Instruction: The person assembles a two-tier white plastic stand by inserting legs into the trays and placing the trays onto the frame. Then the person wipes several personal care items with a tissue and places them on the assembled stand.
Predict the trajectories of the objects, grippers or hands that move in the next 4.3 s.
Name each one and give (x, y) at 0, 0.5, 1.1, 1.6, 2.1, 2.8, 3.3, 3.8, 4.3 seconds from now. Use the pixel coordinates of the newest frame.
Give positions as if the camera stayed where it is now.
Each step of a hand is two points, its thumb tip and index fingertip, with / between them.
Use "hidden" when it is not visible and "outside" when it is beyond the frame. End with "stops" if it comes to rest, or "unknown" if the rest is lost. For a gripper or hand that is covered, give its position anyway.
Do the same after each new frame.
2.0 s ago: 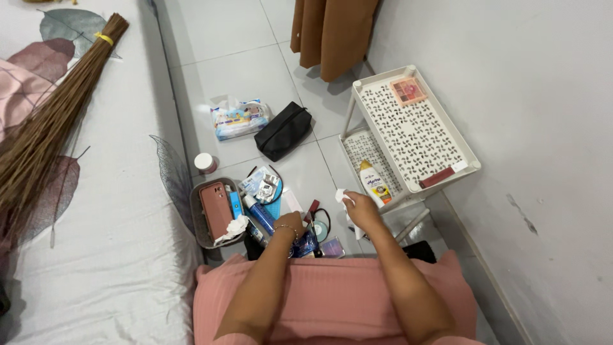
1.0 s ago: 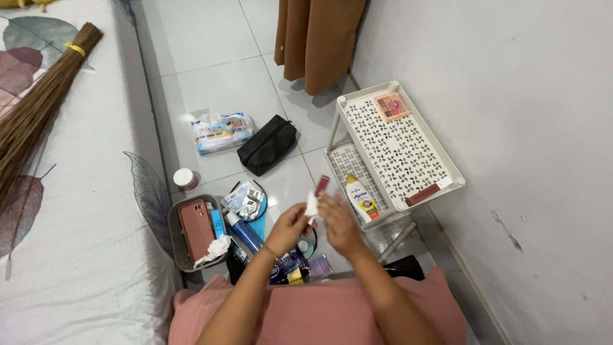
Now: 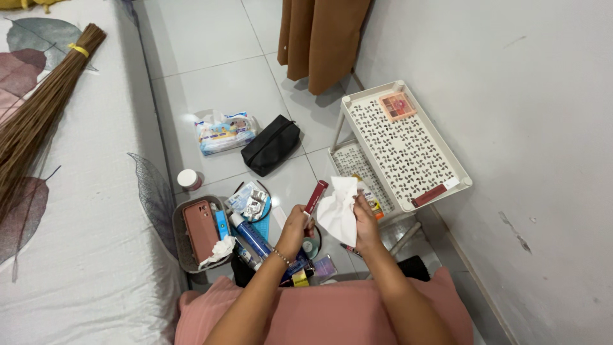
dark red lip tint tube with white cap: (313, 202) (308, 199) (316, 198) (328, 204) (333, 216) (332, 225) (319, 226) (321, 221) (311, 195)
white tissue: (339, 209) (326, 217) (344, 204) (322, 201) (339, 200) (343, 196) (335, 198) (337, 196) (328, 204)
left hand: (309, 209)/(313, 213) (320, 212)/(318, 209) (314, 206)/(322, 216) (321, 215)/(326, 224) (335, 225)/(327, 228) (326, 218)/(331, 237) (314, 208)/(323, 230) (321, 220)/(325, 211) (314, 215)/(311, 194)
right hand: (353, 202)/(350, 188) (339, 205)/(329, 201) (354, 199)/(352, 192) (330, 212)/(324, 211) (353, 197)/(340, 199) (354, 194)/(343, 194) (329, 221)/(323, 215) (334, 218)/(326, 206) (325, 224)/(318, 216)

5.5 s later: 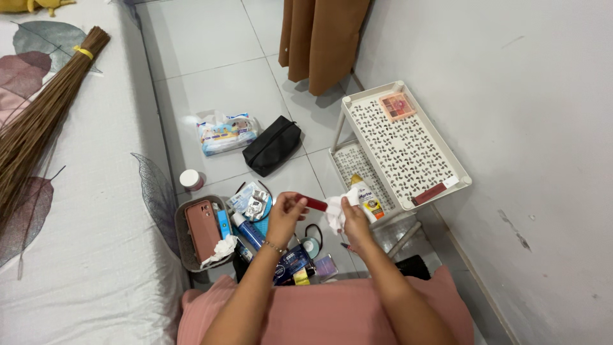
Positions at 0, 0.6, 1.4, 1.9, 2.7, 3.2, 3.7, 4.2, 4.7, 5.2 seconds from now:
dark red lip tint tube with white cap: (310, 202) (332, 210) (313, 213) (312, 212) (318, 202) (316, 197) (316, 195) (331, 208) (323, 210) (324, 209)
white tissue: (340, 209) (350, 193) (330, 203) (325, 202) (348, 194) (333, 210) (326, 215) (359, 197) (340, 195) (342, 193)
left hand: (304, 201)/(300, 197) (329, 223)/(322, 210) (317, 214)/(317, 205) (314, 210)/(316, 201) (316, 211)/(318, 200) (316, 208)/(318, 195) (313, 207)/(317, 196) (332, 220)/(330, 205) (323, 220)/(322, 205) (323, 220)/(322, 203)
right hand: (345, 199)/(334, 209) (357, 194)/(350, 187) (326, 223)/(318, 209) (328, 218)/(323, 195) (351, 215)/(346, 209) (345, 212)/(346, 204) (324, 224)/(324, 200) (357, 204)/(360, 198) (343, 208)/(338, 197) (348, 206)/(343, 194)

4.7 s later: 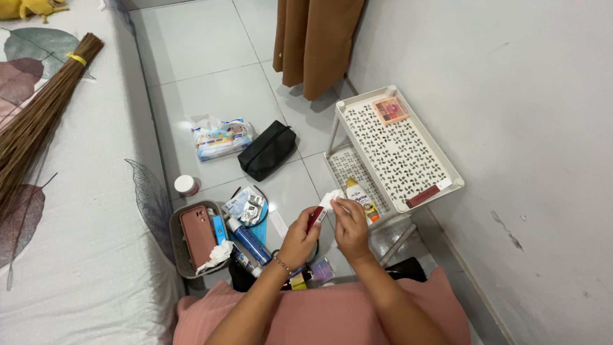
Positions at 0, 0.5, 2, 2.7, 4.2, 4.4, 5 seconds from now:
dark red lip tint tube with white cap: (318, 215) (319, 213) (319, 213) (314, 215) (305, 207) (297, 203) (314, 225)
white tissue: (334, 199) (336, 197) (331, 199) (316, 212) (328, 203) (314, 215) (326, 210)
left hand: (318, 224)/(317, 209) (318, 225)/(317, 207) (317, 224)/(319, 205) (312, 223)/(312, 209) (302, 208)/(303, 201) (293, 204)/(299, 202) (308, 215)/(320, 219)
right hand: (338, 212)/(332, 201) (343, 210)/(337, 198) (338, 213)/(329, 201) (324, 227)/(315, 217) (336, 210)/(332, 202) (325, 220)/(316, 214) (331, 221)/(320, 210)

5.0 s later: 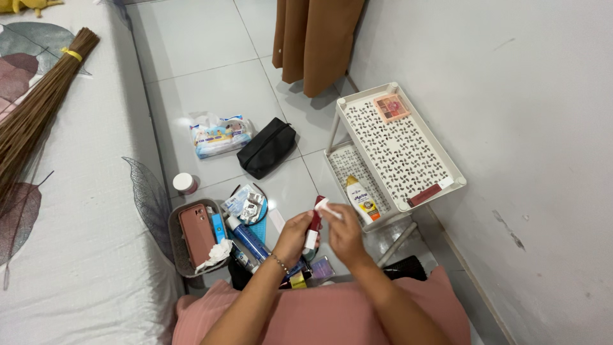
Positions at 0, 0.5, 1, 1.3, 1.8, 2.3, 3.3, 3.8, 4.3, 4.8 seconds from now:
dark red lip tint tube with white cap: (315, 223) (312, 227) (309, 221) (313, 221) (315, 215) (312, 215) (318, 220) (306, 209) (313, 214) (300, 214)
white tissue: (327, 208) (326, 206) (328, 202) (329, 202) (337, 203) (339, 202) (338, 204) (320, 213) (318, 214) (306, 220)
left hand: (309, 213)/(321, 217) (310, 212)/(321, 220) (305, 208)/(315, 215) (312, 211)/(319, 214) (323, 222)/(318, 211) (322, 221)/(318, 212) (322, 227)/(321, 215) (312, 217)/(309, 204) (308, 208)/(320, 203) (292, 204)/(303, 202)
right hand: (332, 219)/(321, 208) (333, 218)/(321, 207) (338, 215)/(327, 204) (339, 216)/(330, 203) (345, 215)/(333, 205) (346, 213)/(336, 204) (345, 214)/(336, 205) (328, 225)/(321, 217) (325, 225)/(317, 215) (313, 232)/(305, 222)

